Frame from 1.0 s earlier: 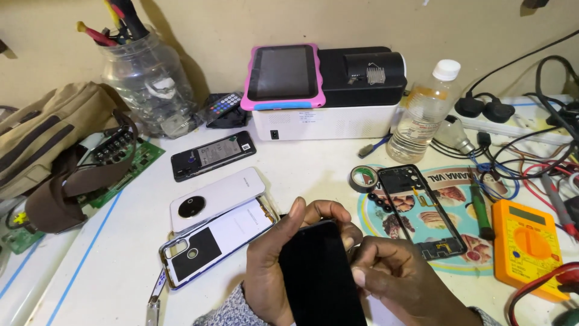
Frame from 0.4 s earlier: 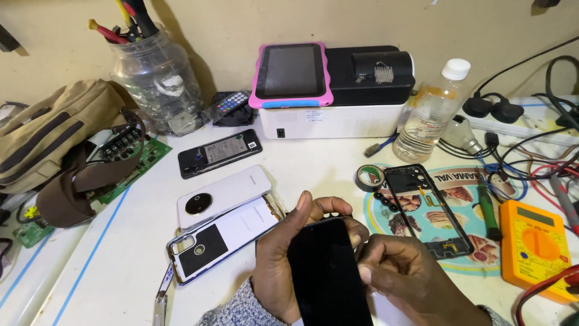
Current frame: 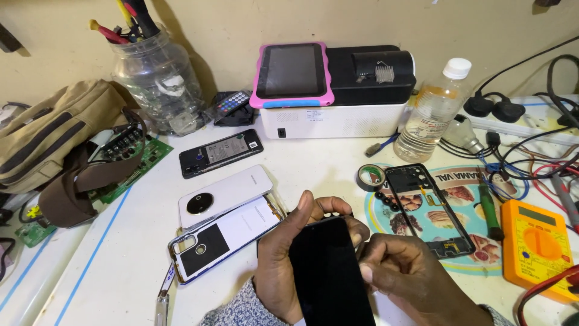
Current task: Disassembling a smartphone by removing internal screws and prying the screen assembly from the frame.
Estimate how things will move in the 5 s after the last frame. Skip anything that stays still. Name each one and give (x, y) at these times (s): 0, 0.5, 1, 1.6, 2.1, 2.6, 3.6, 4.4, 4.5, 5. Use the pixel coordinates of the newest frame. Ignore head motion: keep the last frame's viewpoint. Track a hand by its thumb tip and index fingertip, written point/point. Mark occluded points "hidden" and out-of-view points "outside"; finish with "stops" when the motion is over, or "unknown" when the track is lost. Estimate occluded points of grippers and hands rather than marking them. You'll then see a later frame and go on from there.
left hand: (306, 193)/(348, 213) (306, 195)/(347, 213) (307, 192)/(346, 214) (306, 193)/(344, 213) (304, 190)/(343, 212) (303, 189)/(341, 212) (302, 188)/(331, 217) stops

